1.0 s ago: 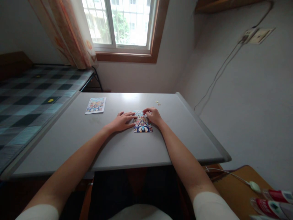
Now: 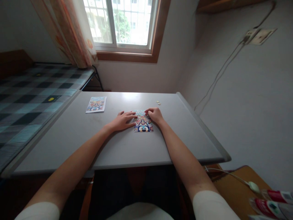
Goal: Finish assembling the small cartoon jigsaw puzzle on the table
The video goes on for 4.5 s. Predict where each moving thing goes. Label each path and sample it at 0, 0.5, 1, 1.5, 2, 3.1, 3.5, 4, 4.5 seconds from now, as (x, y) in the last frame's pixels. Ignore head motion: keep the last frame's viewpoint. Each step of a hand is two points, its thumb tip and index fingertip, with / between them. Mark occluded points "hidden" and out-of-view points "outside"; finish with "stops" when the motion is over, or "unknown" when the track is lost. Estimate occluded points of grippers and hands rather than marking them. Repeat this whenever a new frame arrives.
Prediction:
right hand: (150, 113)/(145, 113) (151, 112)/(147, 113) (150, 112)/(145, 114) (148, 112)/(143, 113) (149, 111)/(143, 108) (144, 115)/(139, 113) (147, 112)/(144, 108) (153, 109)/(155, 105) (155, 109)/(156, 106)

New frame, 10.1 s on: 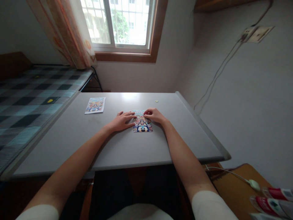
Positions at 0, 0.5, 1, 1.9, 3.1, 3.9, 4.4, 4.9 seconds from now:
small jigsaw piece: (157, 101) (157, 101) (157, 101) hidden (154, 108) (139, 113) (138, 114) (138, 115)
right hand: (144, 116)/(144, 116) (146, 116)/(144, 116) (150, 110)/(149, 108) (150, 107)/(154, 101) (153, 109)/(155, 109) (139, 113)/(138, 113) (139, 115)/(137, 115) (138, 116)/(137, 115)

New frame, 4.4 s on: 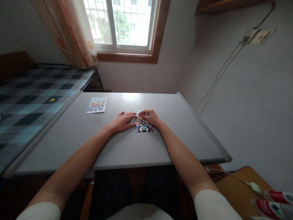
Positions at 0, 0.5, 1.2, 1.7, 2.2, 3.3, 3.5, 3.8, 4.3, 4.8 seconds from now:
right hand: (140, 115)/(138, 115) (140, 116)/(138, 115) (140, 117)/(139, 117) (140, 116)/(139, 117) (148, 109)/(146, 108) (151, 110)/(149, 109) (151, 110)/(149, 109) (151, 110)/(149, 109) (145, 112)/(146, 109) (144, 113)/(146, 108)

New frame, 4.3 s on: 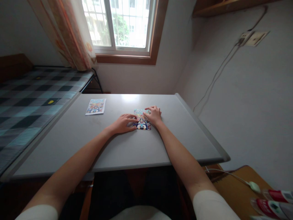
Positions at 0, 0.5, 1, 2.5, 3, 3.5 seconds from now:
small cartoon jigsaw puzzle: (142, 119) (142, 119) (143, 119) (169, 105) stops
cartoon reference picture card: (96, 107) (96, 107) (96, 107) (94, 106) (121, 107) (153, 101)
left hand: (136, 128)/(139, 122) (136, 128)/(139, 122) (135, 121)/(136, 120) (116, 111)/(109, 107) (129, 115)/(130, 110) (129, 118)/(131, 115)
right hand: (144, 113)/(145, 110) (143, 114)/(145, 109) (140, 116)/(143, 110) (162, 105)/(164, 102) (130, 115)/(129, 111) (152, 109)/(153, 107)

